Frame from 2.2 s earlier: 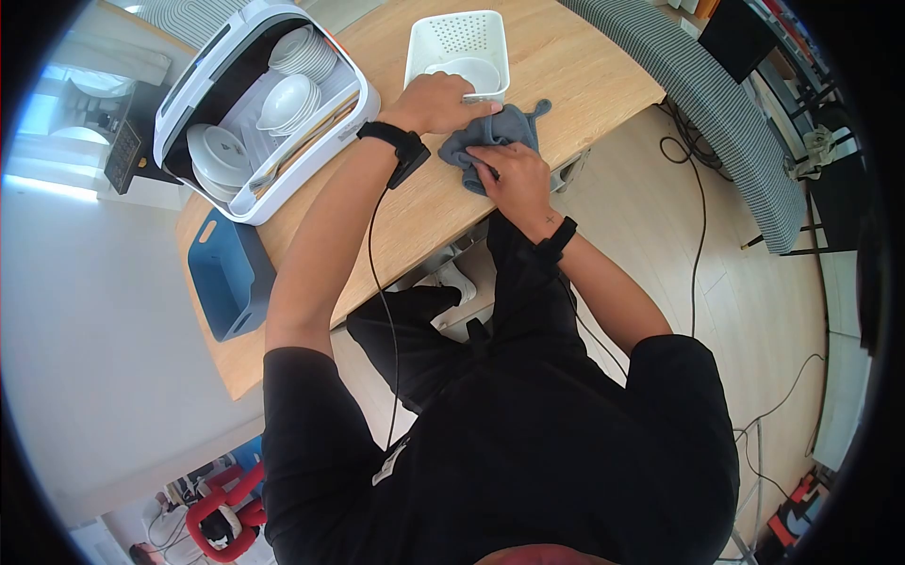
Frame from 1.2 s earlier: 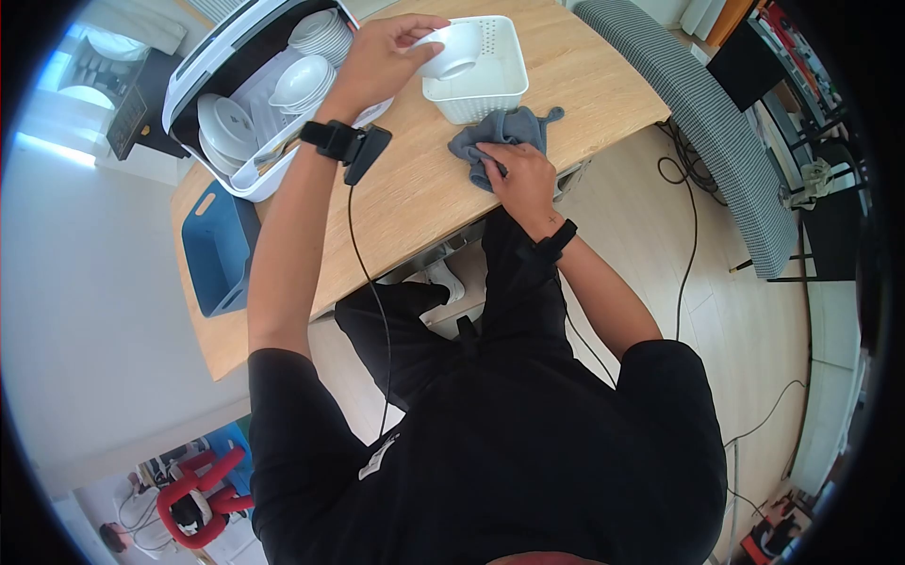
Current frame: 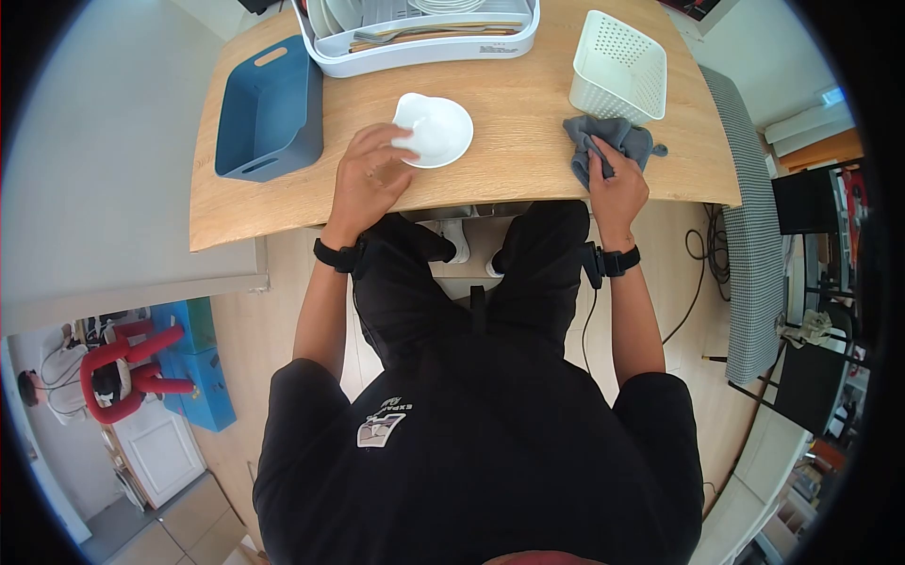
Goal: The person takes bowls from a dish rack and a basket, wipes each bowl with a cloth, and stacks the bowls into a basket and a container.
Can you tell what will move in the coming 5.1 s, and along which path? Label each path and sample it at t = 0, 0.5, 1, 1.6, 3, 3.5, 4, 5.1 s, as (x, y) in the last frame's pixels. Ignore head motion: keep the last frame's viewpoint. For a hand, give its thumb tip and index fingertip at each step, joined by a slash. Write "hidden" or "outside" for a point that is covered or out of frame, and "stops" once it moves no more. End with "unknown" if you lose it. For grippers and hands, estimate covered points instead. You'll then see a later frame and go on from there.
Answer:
small white bowl with tab handle: (434, 131) (438, 129) (457, 144) (445, 162) (442, 156) (452, 168) (456, 168) (468, 174)
gray cloth: (609, 145) (610, 143) (589, 132) (476, 128) (487, 178) (483, 164) (495, 191) (510, 203)
left hand: (412, 172)/(418, 152) (453, 171)/(411, 102) (468, 189)/(428, 111) (467, 208)/(433, 121) (468, 210)/(433, 110) (477, 230)/(447, 125) (478, 228)/(452, 122) (488, 228)/(458, 130)
right hand: (594, 154)/(596, 138) (594, 154)/(595, 138) (576, 139)/(577, 124) (477, 159)/(459, 145) (484, 185)/(466, 175) (495, 163)/(482, 156) (490, 187)/(477, 173) (494, 188)/(482, 181)

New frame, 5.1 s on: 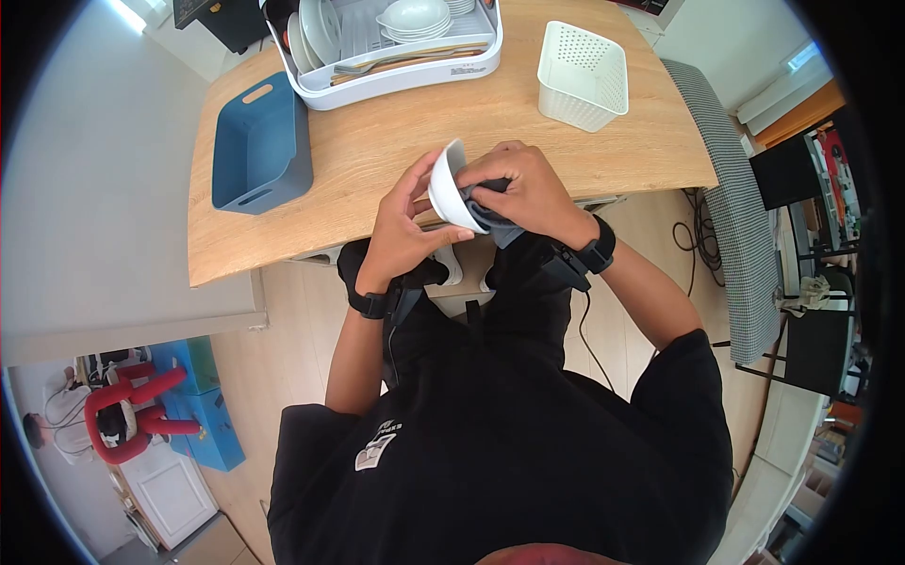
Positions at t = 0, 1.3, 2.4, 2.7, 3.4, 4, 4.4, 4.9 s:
small white bowl with tab handle: (450, 188) (441, 192) (420, 166) (412, 156) (439, 205) (445, 220) (436, 200) (437, 169)
gray cloth: (491, 209) (486, 218) (493, 187) (487, 199) (480, 210) (500, 198) (501, 199) (480, 217)
left hand: (473, 235)/(436, 147) (465, 239)/(431, 150) (400, 188)/(442, 200) (420, 178)/(440, 182) (443, 210)/(433, 226) (402, 200)/(426, 210) (386, 183)/(417, 186) (433, 192)/(442, 193)
right hand: (474, 197)/(462, 191) (471, 208)/(456, 199) (493, 164)/(488, 147) (484, 182)/(477, 167) (481, 190)/(469, 175) (497, 173)/(482, 154) (501, 172)/(490, 152) (477, 198)/(469, 184)

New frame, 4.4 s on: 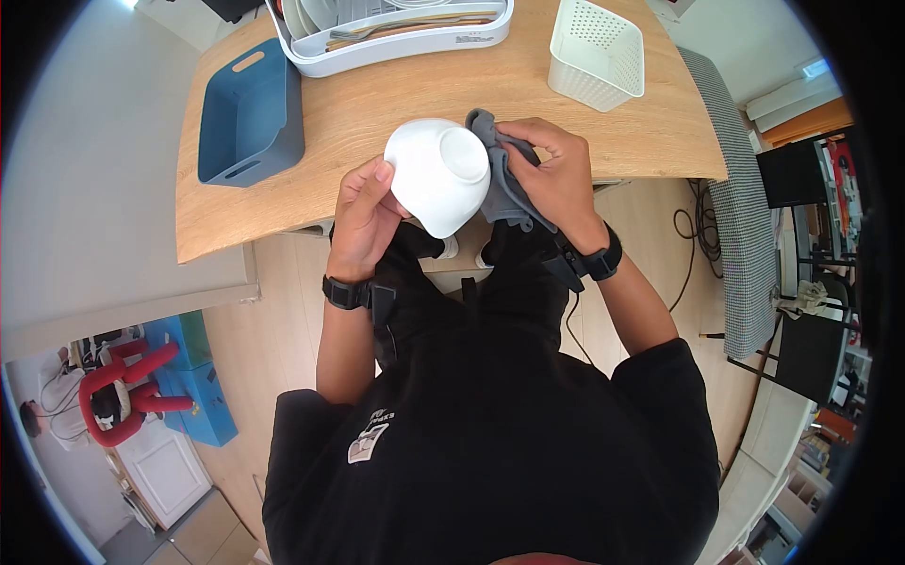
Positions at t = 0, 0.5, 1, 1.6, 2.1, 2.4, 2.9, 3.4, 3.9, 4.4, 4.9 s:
small white bowl with tab handle: (437, 175) (439, 141) (437, 146) (427, 131) (380, 116) (450, 160) (456, 166) (443, 124) (404, 124) (405, 119) (416, 119)
gray cloth: (506, 177) (484, 195) (490, 180) (499, 197) (500, 188) (490, 185) (521, 176) (497, 181) (655, 124) (668, 122) (669, 115)
left hand: (382, 155)/(416, 159) (433, 166)/(443, 167) (421, 161)/(432, 162) (369, 150)/(403, 160) (355, 135)/(383, 131) (452, 175)/(452, 189) (428, 170)/(450, 167) (442, 165)/(443, 154) (405, 163)/(403, 151) (388, 150)/(382, 128) (379, 110)/(379, 121)
right hand: (508, 148)/(498, 126) (481, 175)/(473, 159) (495, 162)/(483, 146) (495, 166)/(487, 150) (493, 167)/(490, 149) (492, 156)/(489, 140) (524, 138)/(516, 122) (506, 150)/(504, 136) (681, 104)/(685, 92) (676, 125)/(675, 110) (652, 117)/(652, 104)

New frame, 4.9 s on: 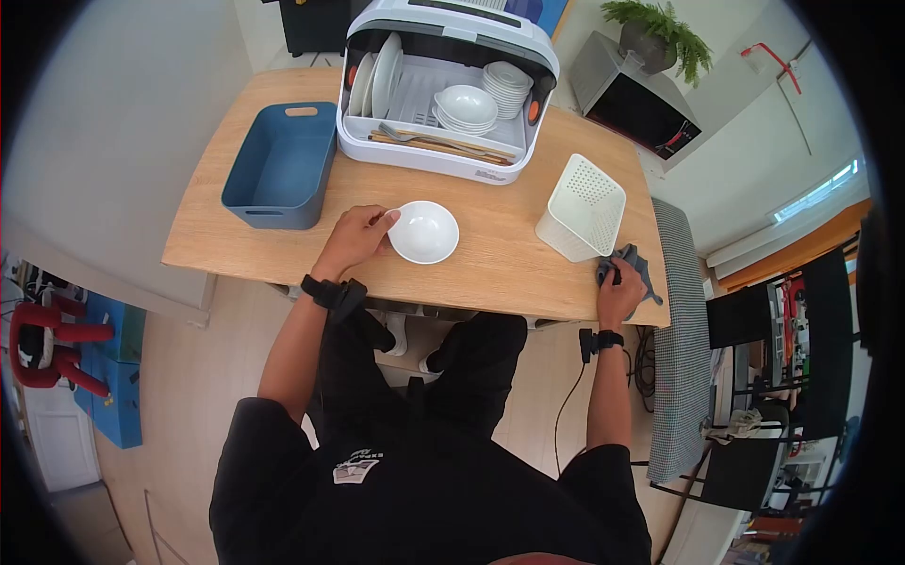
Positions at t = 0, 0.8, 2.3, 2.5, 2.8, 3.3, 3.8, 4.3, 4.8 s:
small white bowl with tab handle: (423, 232) (452, 154) (469, 101) (467, 101) (467, 101) (467, 101) (467, 101) (467, 101) hidden
white perforated basket: (583, 209) (583, 209) (583, 209) (583, 209) (586, 207) (594, 194) stops
tinted dish rack lid: (455, 23) (455, 23) (455, 23) (455, 23) (455, 23) (455, 23) (455, 23) (452, 45) (446, 91)
left hand: (398, 214)/(392, 222) (422, 149)/(423, 144) (447, 101)/(441, 90) (485, 123)/(483, 110) (552, 235)/(560, 210) (573, 254)/(582, 213) (541, 124)/(546, 86) (459, 61)/(449, 43) (436, 136)/(428, 129)

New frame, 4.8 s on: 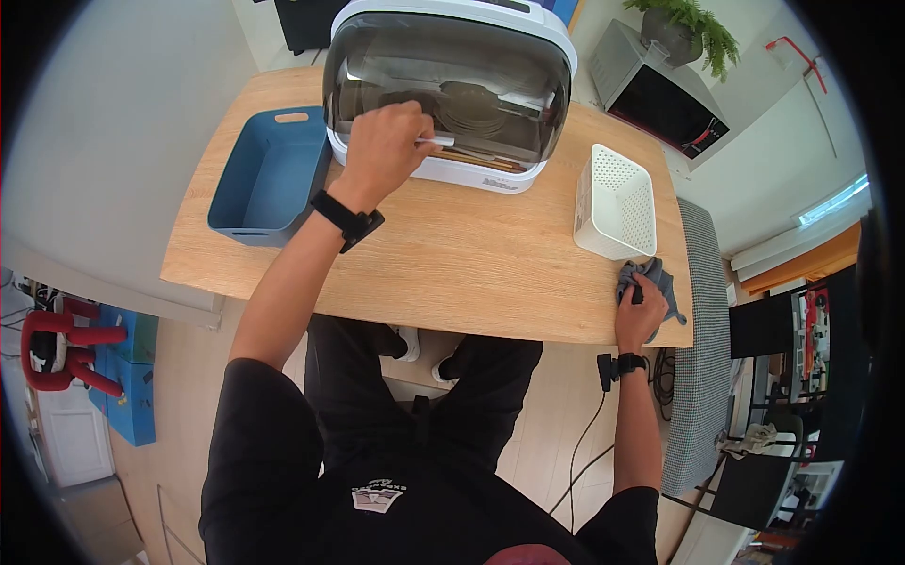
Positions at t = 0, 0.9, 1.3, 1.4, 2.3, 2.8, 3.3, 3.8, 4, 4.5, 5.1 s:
left hand: (434, 143)/(424, 136) (441, 172)/(427, 164) (441, 172)/(429, 164) (441, 172)/(429, 164) (408, 138)/(324, 58) (412, 142)/(314, 99) (410, 162)/(325, 105) (411, 162)/(326, 111) (405, 165)/(323, 114) (335, 250)/(323, 222) outside

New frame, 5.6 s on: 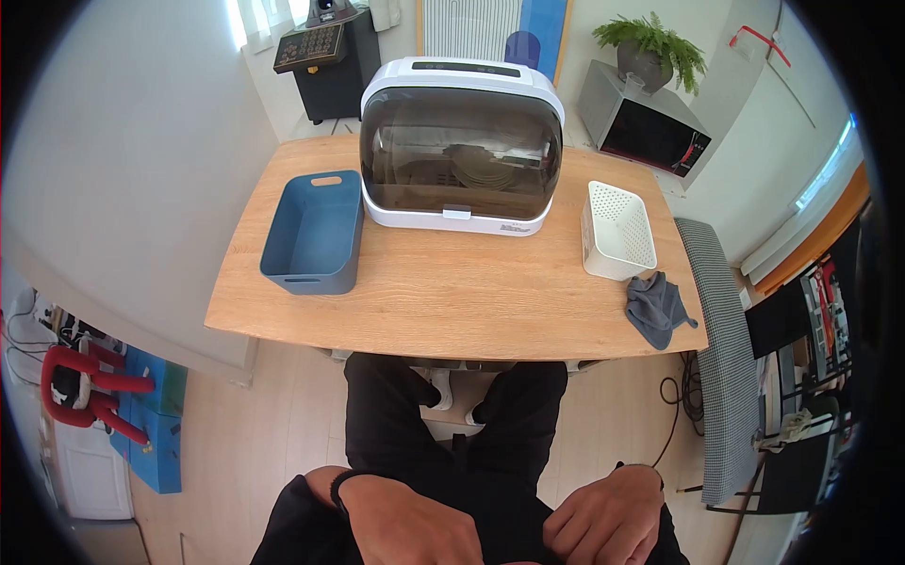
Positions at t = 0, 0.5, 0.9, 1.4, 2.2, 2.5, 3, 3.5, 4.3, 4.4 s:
left hand: outside outside/(438, 564) (394, 456)/(417, 483) (446, 555)/(470, 560) (378, 536)/(400, 531) (429, 522)/(452, 519) (376, 516)/(400, 512) (392, 503)/(418, 502) (406, 480)/(438, 487) (384, 480)/(419, 487)
right hand: outside (628, 505)/(625, 506) (585, 479)/(590, 502) (556, 495)/(551, 500) unknown

